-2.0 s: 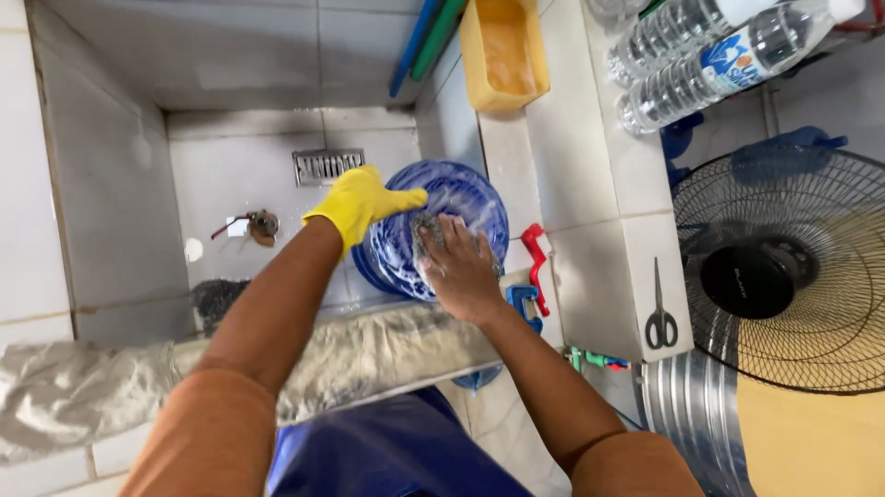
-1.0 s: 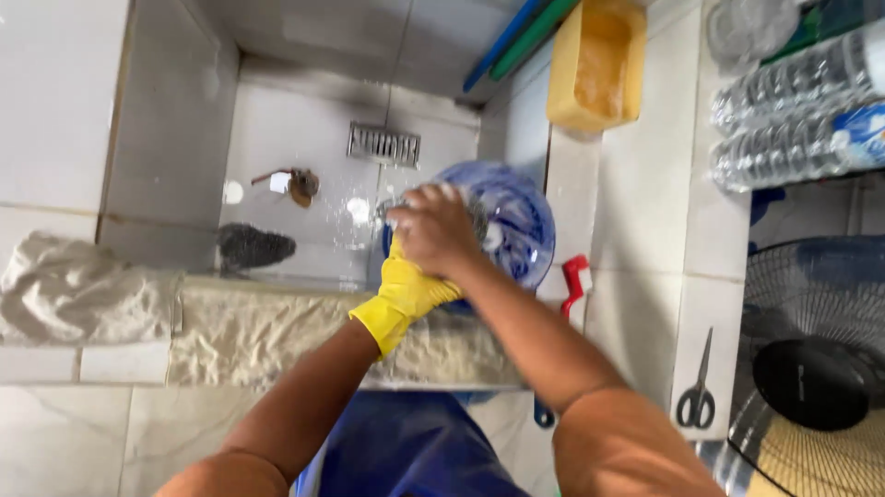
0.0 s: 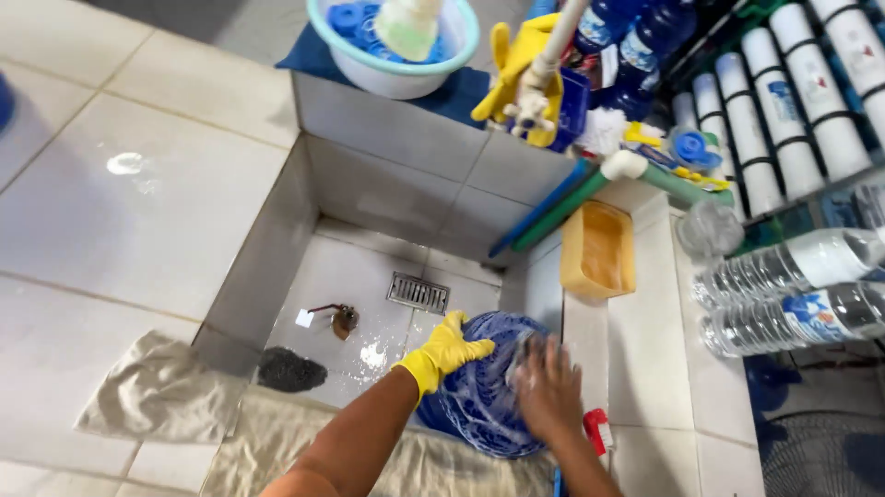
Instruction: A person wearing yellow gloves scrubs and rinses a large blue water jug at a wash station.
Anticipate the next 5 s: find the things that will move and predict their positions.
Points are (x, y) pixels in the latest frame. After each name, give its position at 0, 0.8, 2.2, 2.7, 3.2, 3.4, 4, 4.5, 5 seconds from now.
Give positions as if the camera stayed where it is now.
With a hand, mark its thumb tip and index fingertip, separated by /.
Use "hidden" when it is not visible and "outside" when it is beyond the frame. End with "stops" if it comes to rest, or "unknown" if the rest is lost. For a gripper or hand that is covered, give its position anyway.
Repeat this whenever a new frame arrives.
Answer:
large blue water jug: (491, 384) (506, 372) (503, 370) (499, 378) (490, 374) (501, 378) (475, 378) (395, 327) (347, 301)
steel wool scrubber: (528, 356) (513, 353) (504, 363) (540, 341) (517, 313) (509, 316) (533, 359) (504, 340) (456, 308)
left hand: (493, 344)/(468, 316) (479, 387)/(466, 325) (478, 355)/(461, 335) (500, 350)/(485, 311) (485, 359)/(455, 318) (484, 363)/(454, 321) (455, 347)/(421, 325) (406, 320)/(373, 273) (329, 280)/(317, 244)
right hand: (520, 367)/(532, 338) (504, 358)/(512, 328) (486, 370)/(496, 335) (532, 336)/(538, 331) (498, 315)/(500, 321) (500, 317)/(497, 315) (504, 327)/(532, 320) (478, 300)/(487, 286) (432, 276)/(454, 275)

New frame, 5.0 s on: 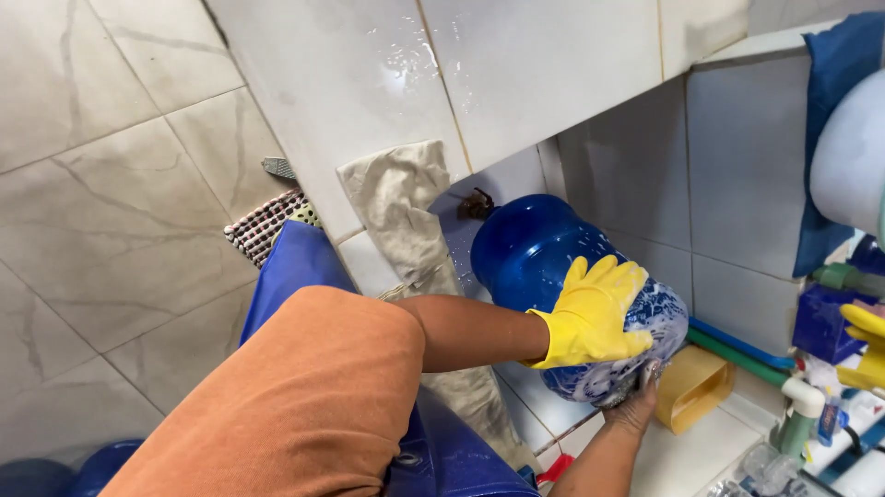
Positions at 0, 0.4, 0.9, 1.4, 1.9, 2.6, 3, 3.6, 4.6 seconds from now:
large blue water jug: (578, 297) (559, 287) (602, 260) (620, 288) (604, 282) (608, 285) (604, 272) (612, 276) (610, 288)
steel wool scrubber: (629, 384) (600, 371) (625, 304) (651, 297) (698, 289) (676, 268) (698, 255) (678, 269) (674, 234)
left hand: (650, 342)/(645, 274) (627, 317)/(626, 256) (649, 280)/(695, 279) (637, 275)/(679, 262) (645, 259)/(692, 225) (641, 247)/(660, 207) (648, 213)/(667, 187) (665, 240)/(686, 220) (637, 261)/(678, 227)
right hand: (656, 364)/(640, 349) (632, 339)/(617, 332) (681, 279)/(670, 263) outside (669, 296)/(667, 282) (666, 270)/(665, 265) (657, 255)/(677, 236) (737, 276)/(711, 248) (686, 235)/(677, 230)

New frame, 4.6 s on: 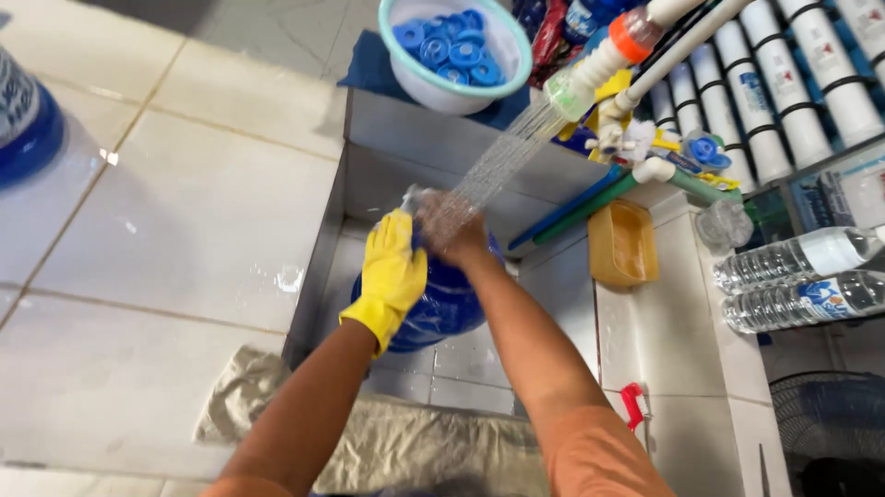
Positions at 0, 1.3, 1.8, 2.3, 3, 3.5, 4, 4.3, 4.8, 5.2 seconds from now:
large blue water jug: (429, 283) (441, 277) (439, 258) (419, 248) (449, 295) (438, 281) (411, 272) (399, 267) (401, 264) (403, 255)
steel wool scrubber: (426, 210) (434, 214) (447, 269) (471, 245) (452, 224) (420, 214) (440, 218) (433, 220) (427, 187) (516, 281)
left hand: (418, 252)/(406, 212) (406, 248)/(385, 210) (415, 220)/(404, 193) (392, 215)/(378, 189) (468, 295)/(466, 288) (482, 332)/(467, 297) (418, 259)/(419, 244) (416, 256)/(410, 218) (419, 261)/(416, 238) (413, 249)/(411, 242)
right hand: (425, 206)/(431, 204) (413, 231)/(415, 219) (425, 289)/(439, 252) (445, 267)/(456, 236) (439, 218)/(446, 214) (415, 215)/(420, 206) (444, 210)/(451, 198) (443, 200)/(438, 200) (440, 175)/(444, 185) (517, 287)/(530, 280)

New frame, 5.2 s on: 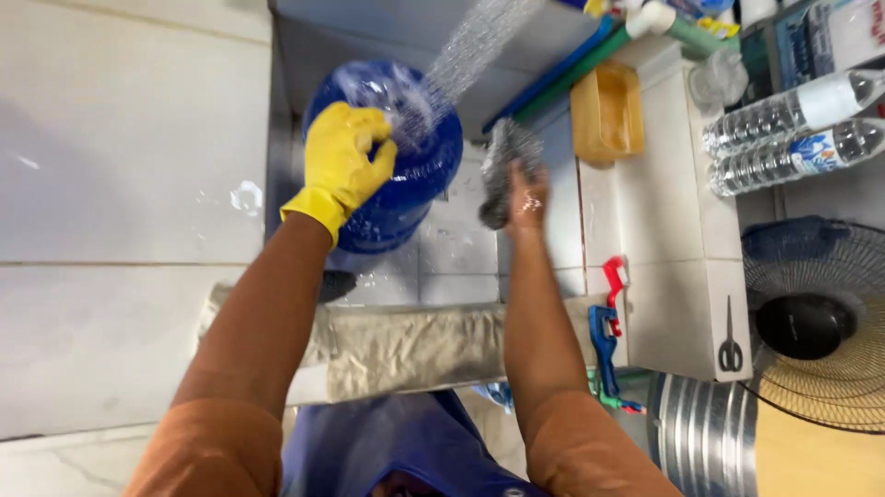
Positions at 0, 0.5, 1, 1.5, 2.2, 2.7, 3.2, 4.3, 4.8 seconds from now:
large blue water jug: (383, 155) (413, 151) (425, 162) (396, 153) (412, 174) (436, 187) (435, 197) (376, 137) (405, 212)
steel wool scrubber: (506, 168) (563, 194) (607, 201) (601, 212) stops
left hand: (394, 146)/(390, 138) (403, 141)/(404, 142) (415, 161)/(414, 157) (400, 117)/(390, 122) (453, 78)/(445, 77) (442, 206)/(423, 174) (430, 240)/(417, 205) (360, 113)/(349, 100) (406, 216)/(403, 207)
right hand: (507, 175)/(519, 165) (560, 199)/(574, 183) (579, 195)/(599, 185) (423, 134)/(413, 118) (445, 173)/(443, 158) (500, 114)/(536, 89) outside (368, 148)/(365, 109) (374, 126)/(374, 126)

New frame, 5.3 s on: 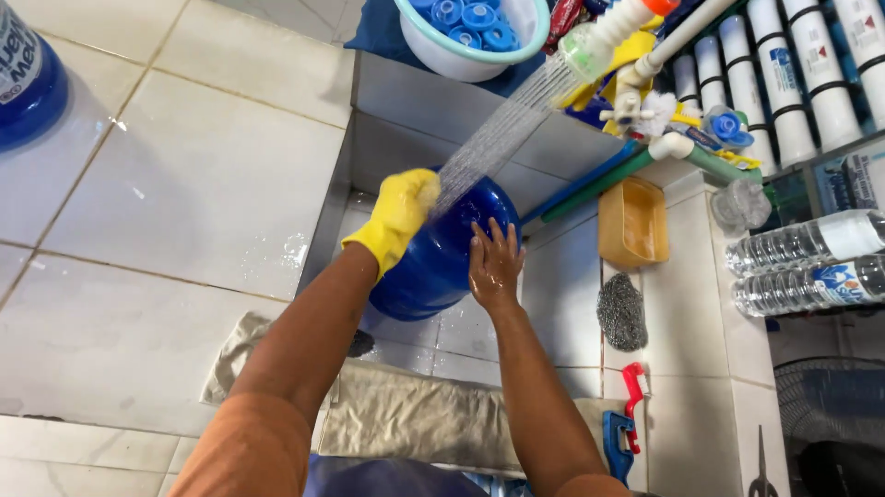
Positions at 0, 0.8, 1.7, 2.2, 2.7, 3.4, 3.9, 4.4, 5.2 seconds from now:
large blue water jug: (440, 246) (396, 217) (428, 277) (419, 227) (421, 236) (440, 262) (436, 267) (442, 270) (461, 279)
left hand: (446, 196)/(442, 189) (398, 196)/(397, 188) (437, 323)/(426, 288) (424, 219)/(429, 197) (420, 243)/(413, 212) (427, 229)/(422, 203) (418, 245)/(392, 218) (418, 234)/(396, 235) (448, 256)/(448, 222)
right hand: (476, 239)/(473, 225) (400, 209)/(407, 193) (399, 207)/(410, 205) (606, 141)/(659, 106) (587, 171)/(588, 154) (482, 259)/(493, 221) (483, 265)/(505, 229) (475, 274)/(480, 243) (501, 296)/(523, 274)

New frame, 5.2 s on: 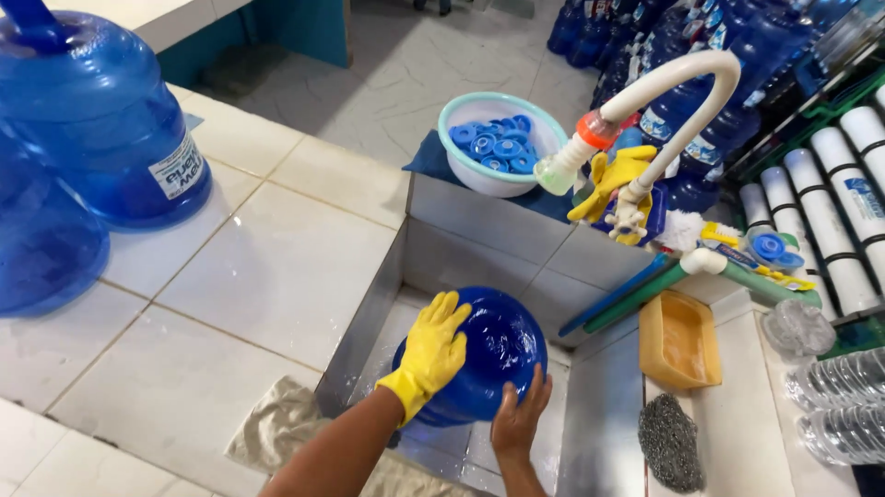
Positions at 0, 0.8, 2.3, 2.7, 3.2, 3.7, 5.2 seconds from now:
large blue water jug: (473, 356) (441, 341) (442, 316) (432, 308) (447, 312) (467, 319) (453, 317)
steel wool scrubber: (671, 442) (671, 442) (671, 442) (671, 442) (671, 442) (663, 408) (460, 324)
white faucet handle: (626, 224) (626, 224) (626, 224) (623, 205) (621, 216) stops
left hand: (461, 331)/(464, 301) (450, 350)/(448, 331) (451, 303)/(454, 293) (441, 282)/(445, 286) (446, 301)/(457, 303) stops
right hand: (513, 379)/(539, 360) (471, 331)/(471, 306) (454, 307)/(459, 292) (610, 197)/(646, 196) (629, 261)/(664, 265) (648, 420)/(666, 413) (448, 346)/(458, 319)

